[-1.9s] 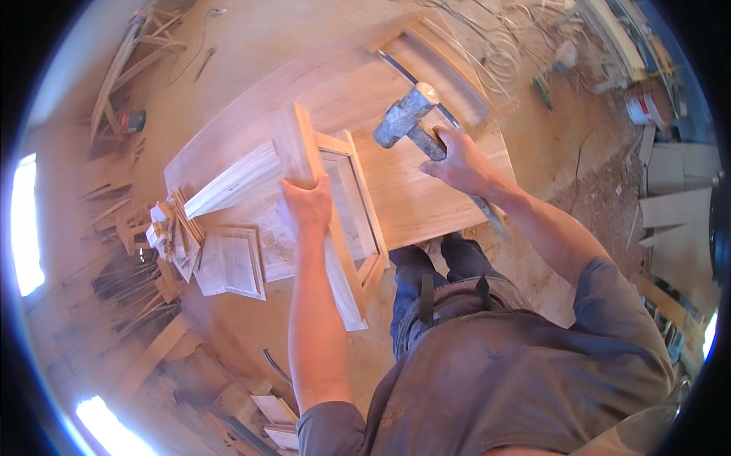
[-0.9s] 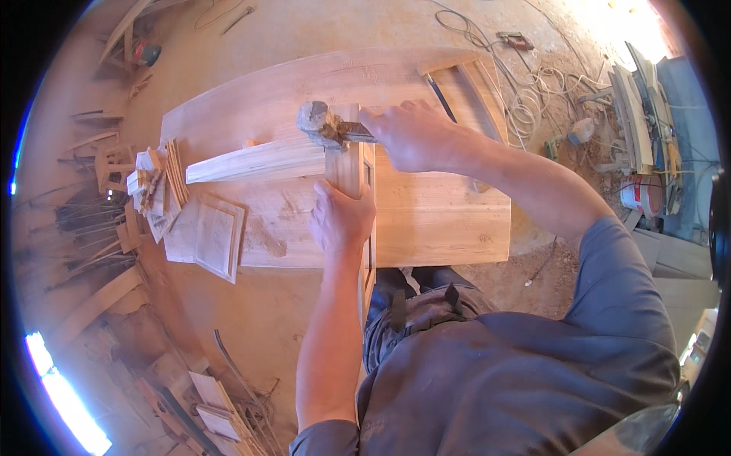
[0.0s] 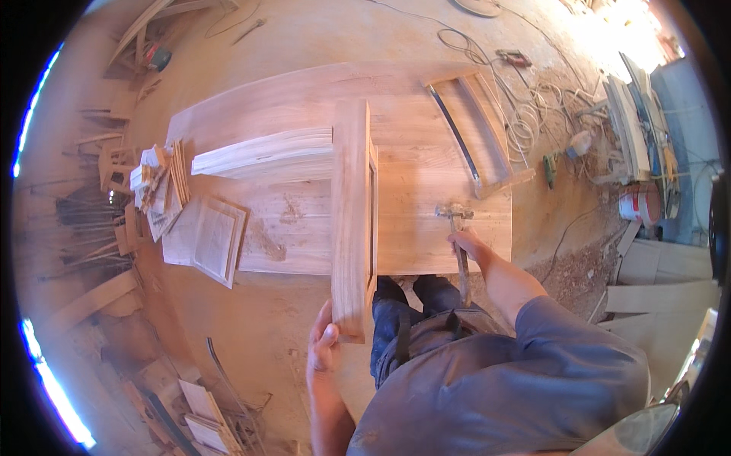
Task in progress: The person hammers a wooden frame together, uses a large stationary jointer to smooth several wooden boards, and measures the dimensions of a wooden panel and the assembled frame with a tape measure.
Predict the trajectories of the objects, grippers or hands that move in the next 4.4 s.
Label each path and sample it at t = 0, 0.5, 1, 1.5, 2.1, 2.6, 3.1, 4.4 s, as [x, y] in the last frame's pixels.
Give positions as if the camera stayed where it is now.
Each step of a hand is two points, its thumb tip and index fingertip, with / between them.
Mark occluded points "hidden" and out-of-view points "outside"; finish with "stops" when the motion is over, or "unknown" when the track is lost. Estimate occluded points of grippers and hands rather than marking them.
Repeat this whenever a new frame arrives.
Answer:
wooden chair frame with seat panel: [346, 182] [346, 168] [318, 138] [313, 129] [310, 158] [308, 183] [314, 183] [319, 181]
heavy steel sledge hammer: [458, 235] [444, 228] stops
left hand: [335, 330]/[336, 301] [401, 319]/[372, 277] [286, 212]/[264, 214] [304, 228]/[305, 231] [370, 265]/[379, 260] [308, 243]/[278, 249] [302, 232]/[274, 241] [308, 250]/[292, 242]
right hand: [448, 238]/[450, 241] [390, 305]/[375, 269] [367, 181]/[384, 126] [284, 92]/[277, 46] [221, 199]/[216, 187] [345, 244]/[332, 216] [367, 198]/[387, 182] [373, 190]/[392, 174]

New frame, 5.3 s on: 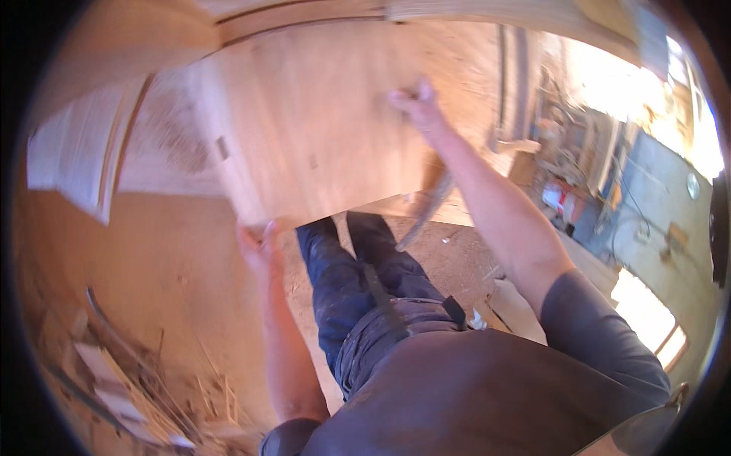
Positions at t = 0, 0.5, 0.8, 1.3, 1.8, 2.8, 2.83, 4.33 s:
wooden chair frame with seat panel: [303, 51] [281, 38] [261, 43] [249, 46] [247, 48] [244, 45] [242, 49] [305, 96]
heavy steel sledge hammer: [435, 196] [435, 196] [435, 196] [443, 179] [440, 179] [434, 181] [435, 181] [474, 147]
left hand: [272, 222]/[255, 213] [263, 225]/[239, 213] [255, 225]/[227, 213] [254, 225]/[230, 215] [249, 225]/[234, 216] [344, 60]/[327, 29] [345, 61]/[328, 31] [356, 81]/[337, 70]
right hand: [387, 96]/[407, 79] [387, 105]/[406, 72] [389, 151]/[401, 124] [427, 195]/[433, 187] [426, 189]/[441, 184] [432, 181]/[449, 180] [432, 182]/[449, 181] [469, 51]/[472, 56]

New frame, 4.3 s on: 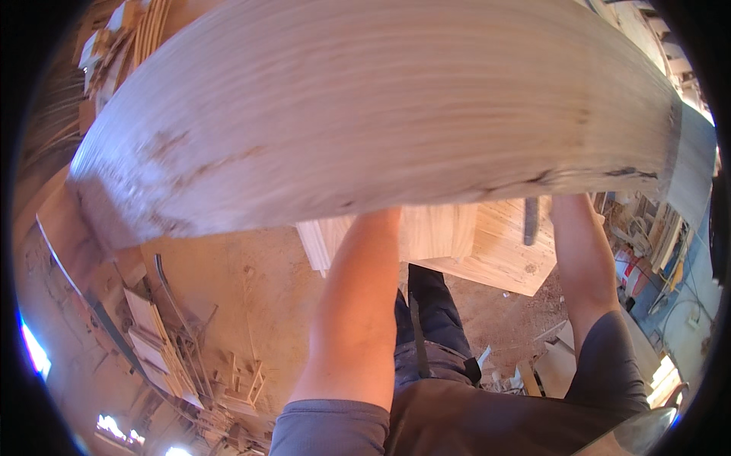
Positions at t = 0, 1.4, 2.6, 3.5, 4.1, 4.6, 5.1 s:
wooden chair frame with seat panel: [377, 148] [529, 4] stops
heavy steel sledge hammer: [531, 217] [478, 142] [478, 142] hidden hidden hidden hidden
left hand: [417, 148]/[404, 132] [359, 297]/[347, 278] [369, 385]/[367, 379] [363, 394]/[366, 392] [351, 419]/[354, 416] [337, 433]/[339, 430] [311, 444]/[312, 441]
right hand: [533, 117]/[535, 123] [447, 295]/[448, 279] [407, 307]/[411, 307] [273, 348]/[273, 343] [288, 380]/[287, 377] [292, 422]/[291, 418] [285, 442]/[288, 441]

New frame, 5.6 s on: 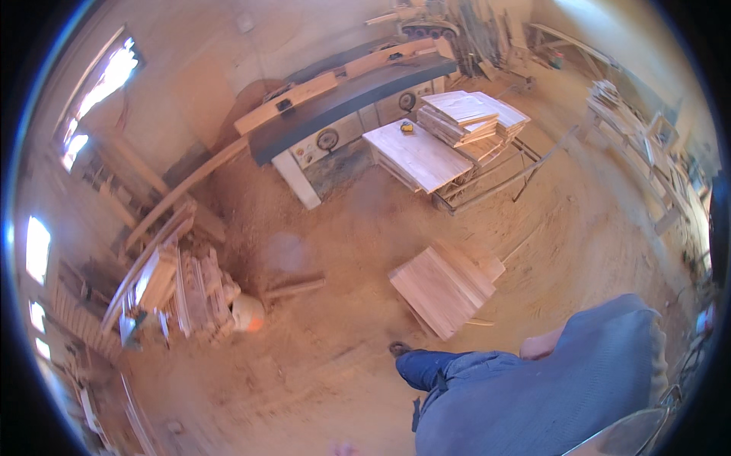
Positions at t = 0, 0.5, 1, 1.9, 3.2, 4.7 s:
small wooden-handled hammer: hidden hidden hidden [308, 73] [325, 83] [325, 93]
left hand: [329, 427]/[322, 421] [301, 354]/[304, 356] [271, 243]/[272, 244] [302, 102]/[301, 100] [300, 88]/[302, 92] [301, 86]/[301, 93]
right hand: [529, 370]/[528, 362] [356, 300]/[352, 298] [321, 212]/[321, 211] [323, 79]/[322, 79] [335, 78]/[334, 79] [332, 87]/[327, 91]

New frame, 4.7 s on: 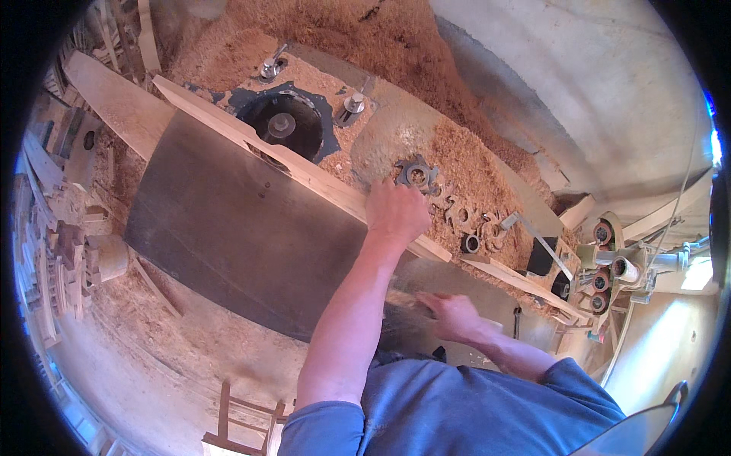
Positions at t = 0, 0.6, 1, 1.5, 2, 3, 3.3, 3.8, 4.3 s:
small wooden-handled hammer: [409, 301] [396, 279] [462, 183] [349, 40] [271, 29] hidden hidden hidden hidden
flat rectangular wooden board: [445, 426] [445, 426] [445, 426] [445, 426] [445, 426] [445, 426] [445, 426] [400, 402] [321, 432]
left hand: [425, 202]/[407, 204] [419, 203]/[407, 205] [416, 204]/[407, 204] [416, 209]/[410, 203] [431, 203]/[427, 200] [349, 451]/[340, 452] outside [429, 450]/[429, 447] outside
right hand: [430, 316]/[420, 296] [411, 301]/[408, 281] [480, 219]/[480, 213] [389, 52]/[369, 33] [332, 24]/[314, 14] [390, 347]/[372, 343] [366, 455]/[357, 453] [392, 449]/[380, 444] [370, 430]/[355, 425]

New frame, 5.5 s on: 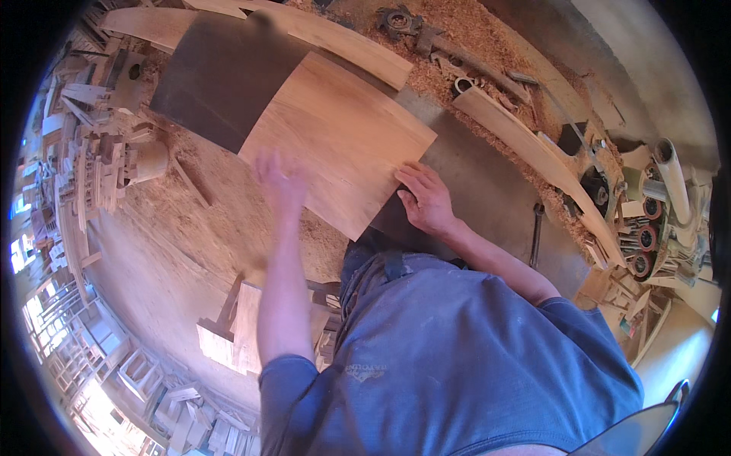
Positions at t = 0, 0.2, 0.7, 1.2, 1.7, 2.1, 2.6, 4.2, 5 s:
flat rectangular wooden board: [338, 142] [336, 136] [306, 103] [293, 95] [283, 87] [263, 79] [243, 69] [275, 144] [322, 110]
left hand: [307, 163]/[281, 147] [294, 124]/[259, 114] [279, 86]/[244, 97] [266, 71]/[240, 90] [257, 65]/[230, 87] [242, 59]/[216, 82] [221, 52]/[198, 75] [317, 231]/[326, 233] [279, 110]/[229, 111]
right hand: [404, 191]/[401, 172] [378, 175]/[374, 152] [345, 133]/[344, 114] [325, 124]/[330, 94] [309, 120]/[316, 89] [293, 106]/[294, 88] [262, 89]/[264, 73] [271, 185]/[264, 157] [353, 150]/[356, 122]

